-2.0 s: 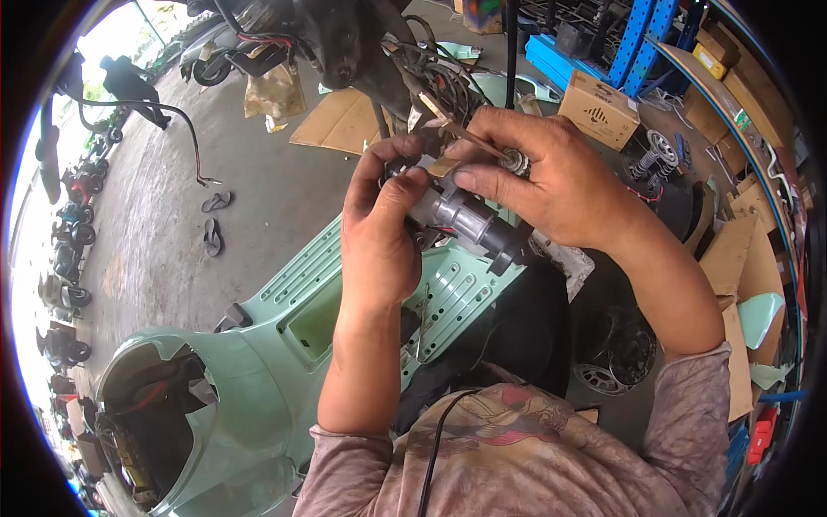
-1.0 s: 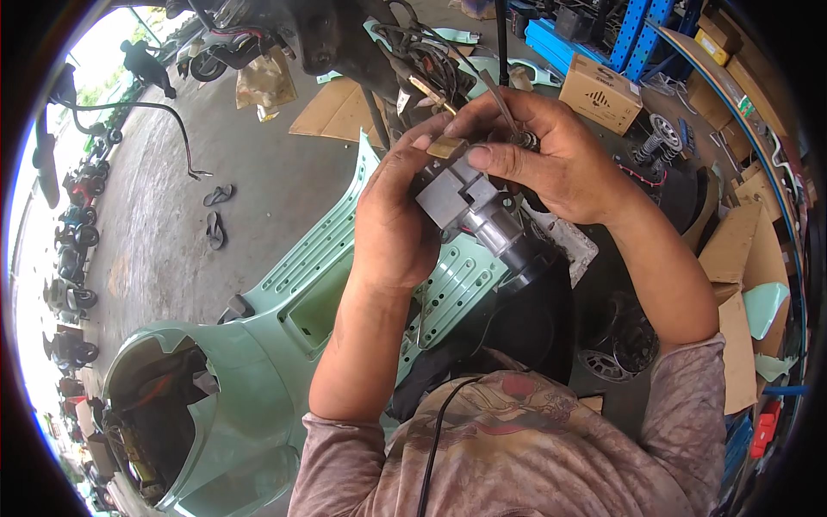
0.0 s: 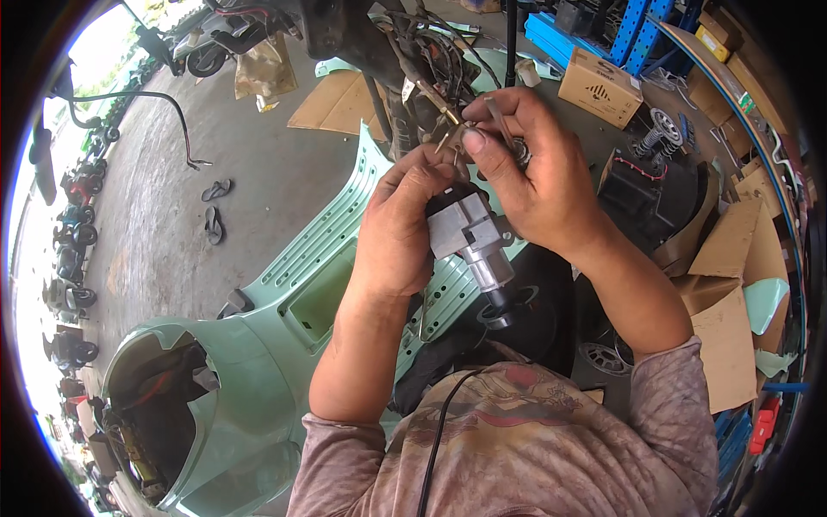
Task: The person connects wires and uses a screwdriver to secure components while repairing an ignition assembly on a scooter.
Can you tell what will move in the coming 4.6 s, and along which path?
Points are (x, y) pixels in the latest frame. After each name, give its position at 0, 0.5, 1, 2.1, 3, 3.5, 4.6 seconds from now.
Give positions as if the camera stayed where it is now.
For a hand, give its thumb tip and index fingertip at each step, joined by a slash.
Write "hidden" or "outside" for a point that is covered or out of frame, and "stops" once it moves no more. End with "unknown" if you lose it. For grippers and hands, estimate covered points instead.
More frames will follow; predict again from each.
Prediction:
silver and black ignition switch: (474, 243) (446, 263) (444, 263) (387, 201) (372, 167) (358, 182) (361, 185)
flat screwdriver: (513, 145) (477, 168) (463, 168) (444, 165) (439, 181) (436, 181) (435, 168)
cable with brass bracket: (451, 137) (425, 172) (420, 174) (400, 169) (398, 170) (393, 174) (387, 166)
left hand: (433, 169)/(459, 152) (408, 199)/(430, 191) (406, 198)/(427, 189) (321, 132)/(361, 147) (318, 140)/(348, 150) (292, 170)/(330, 161) (306, 144)/(324, 151)
right hand: (474, 137)/(474, 112) (435, 179)/(433, 160) (428, 179)/(433, 169) (412, 175)/(422, 161) (406, 181)/(416, 167) (405, 181)/(414, 169) (387, 180)/(400, 162)

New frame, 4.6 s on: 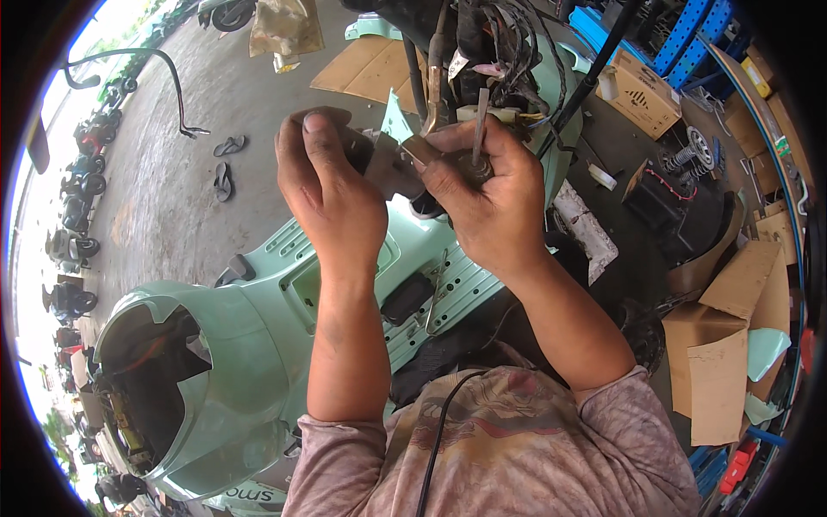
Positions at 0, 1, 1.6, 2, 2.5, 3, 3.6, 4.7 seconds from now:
silver and black ignition switch: (388, 168) (421, 249) (399, 261) (404, 257) (451, 362) (371, 169) (387, 172) (430, 223)
flat screwdriver: (477, 160) (413, 143) (425, 125) (423, 119) (420, 145) (427, 143) (431, 81) (428, 130)
cable with brass bracket: (421, 150) hidden (400, 145) (393, 155) (385, 168) (388, 142) (394, 109) (420, 142)
left hand: (327, 113)/(348, 123) (375, 160)/(401, 153) (368, 151)/(397, 157) (371, 130)/(401, 140) (416, 330)/(455, 295) (320, 168)/(364, 94) (332, 156)/(371, 97) (410, 137)/(447, 151)
right hand: (419, 167)/(436, 148) (427, 152)/(392, 132) (433, 143)/(405, 117) (417, 137)/(393, 124) (441, 148)/(414, 135) (441, 151)/(420, 135) (419, 114)/(391, 87) (453, 153)/(422, 127)

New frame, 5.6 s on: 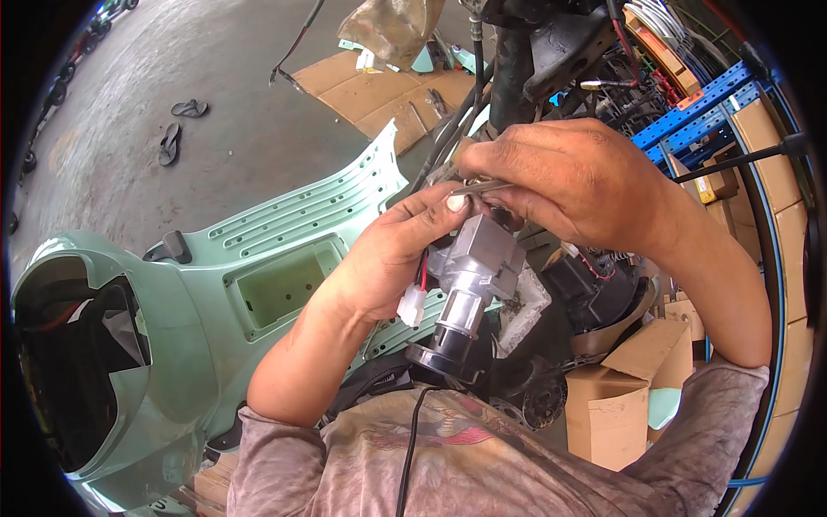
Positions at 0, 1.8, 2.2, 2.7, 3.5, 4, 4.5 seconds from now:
silver and black ignition switch: (473, 277) (410, 194) (409, 193) (402, 189) (408, 192) (410, 188) (411, 195)
flat screwdriver: (496, 185) (479, 159) (475, 163) (465, 147) (463, 144) (439, 156) (433, 165)
left hand: (459, 190)/(490, 210) (347, 104)/(408, 118) (354, 103)/(412, 117) (344, 94)/(406, 112) (368, 101)/(420, 119) (360, 107)/(410, 120) (350, 126)/(397, 124)
right hand: (499, 197)/(478, 166) (498, 184)/(467, 154) (496, 185)/(465, 154) (489, 172)/(466, 150) (486, 174)/(469, 152) (489, 180)/(462, 149) (490, 174)/(468, 152)

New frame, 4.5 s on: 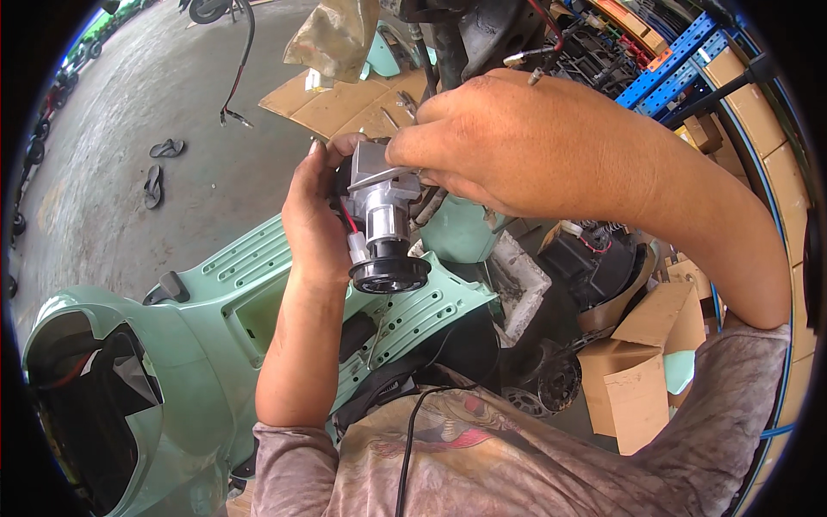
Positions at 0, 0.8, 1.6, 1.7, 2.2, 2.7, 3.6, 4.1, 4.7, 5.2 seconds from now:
silver and black ignition switch: (384, 204) (382, 213) (388, 218) (388, 218) (380, 225) (378, 230) (374, 231) (365, 233) (352, 233) (344, 227)
flat screwdriver: (393, 173) (409, 174) (485, 168) (489, 174) (480, 195) (484, 196) (471, 206) (472, 206) (466, 216) (447, 209)
cable with brass bracket: hidden hidden (428, 171) (432, 173) (419, 193) (410, 197) (406, 194) (402, 188) (404, 188) (385, 186)
left hand: (313, 148)/(359, 137) (312, 153)/(353, 144) (293, 169)/(336, 184) (294, 167)/(339, 182) (292, 172)/(332, 188) (297, 211)/(324, 202) (298, 200)/(331, 186) (307, 185)/(363, 168) (318, 173)/(364, 175) (314, 166)/(373, 176)
right hand: (450, 172)/(426, 154) (453, 166)/(438, 156) (446, 207)/(424, 147) (450, 214)/(426, 165) (432, 214)/(430, 179) (444, 205)/(429, 205) (423, 213)/(403, 186) (424, 213)/(425, 166) (416, 212)/(417, 172) (419, 208)/(408, 185)

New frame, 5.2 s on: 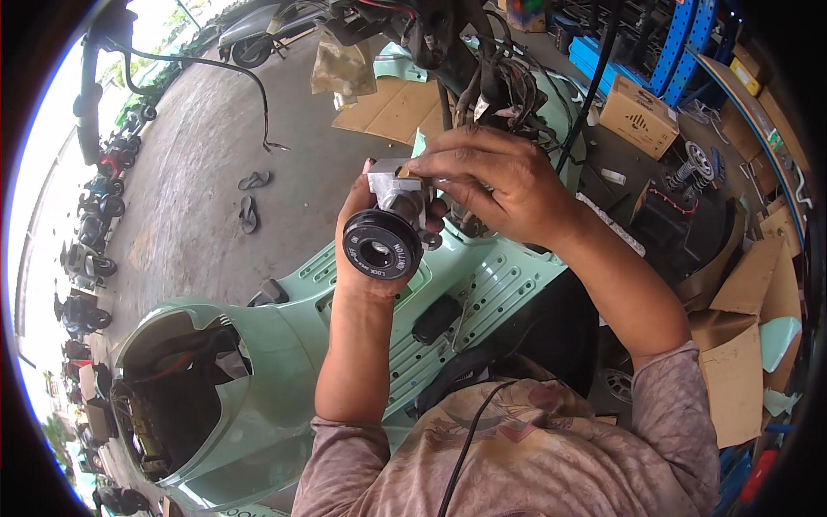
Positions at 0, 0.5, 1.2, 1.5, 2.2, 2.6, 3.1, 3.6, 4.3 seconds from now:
silver and black ignition switch: (393, 213) (416, 221) (433, 226) (418, 228) (427, 215) (434, 213) (420, 212) (430, 226) (444, 231)
flat screwdriver: (460, 178) (471, 181) (485, 182) (536, 223) hidden hidden hidden (495, 319) (495, 319)
cable with brass bracket: (404, 171) (419, 182) (439, 185) (427, 180) (440, 159) (436, 158) (431, 157) (433, 181) (439, 183)
small screw: hidden hidden hidden hidden hidden hidden hidden (507, 231) (462, 194)
left hand: (357, 169)/(408, 166) (354, 173)/(420, 179) (424, 181)/(448, 161) (401, 184)/(429, 155) (394, 169)/(432, 148) (414, 162)/(443, 151) (390, 167)/(431, 153) (404, 179)/(445, 156) (429, 188)/(422, 156)
right hand: (441, 183)/(422, 166) (451, 193)/(433, 173) (459, 200)/(443, 142) (507, 238)/(523, 189) (474, 285)/(476, 255) (474, 310)/(477, 298) (464, 314)/(469, 307) (508, 245)/(512, 230) (475, 204)/(476, 189)

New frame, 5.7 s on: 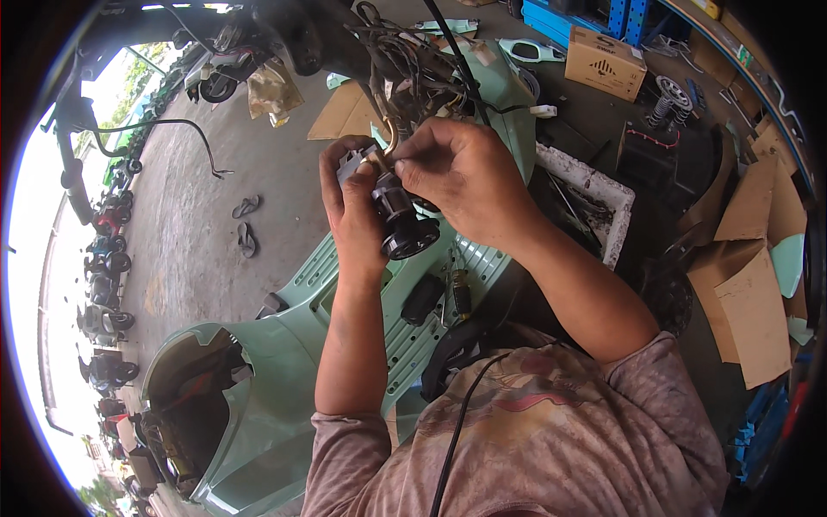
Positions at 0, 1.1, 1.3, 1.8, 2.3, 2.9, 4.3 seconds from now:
silver and black ignition switch: (390, 199) (392, 188) (394, 184) (391, 181) (387, 189) (378, 196) (354, 196)
cable with brass bracket: (377, 156) (381, 154) (378, 152) (376, 149) (373, 151) (371, 157) (357, 155)
small screw: (392, 164) (393, 150) (392, 149) (391, 146) hidden hidden hidden
left hand: (363, 167)/(363, 142) (365, 161)/(353, 134) (365, 156)/(351, 126) (362, 154)/(359, 125) (354, 158)/(365, 132) (336, 162)/(368, 139) (323, 143)/(351, 132)
right hand: (402, 170)/(401, 163) (400, 152)/(395, 160) (401, 152)/(399, 152) (402, 153)/(399, 147) (407, 139)/(407, 128) (382, 117)/(390, 118) (378, 121)/(379, 125)

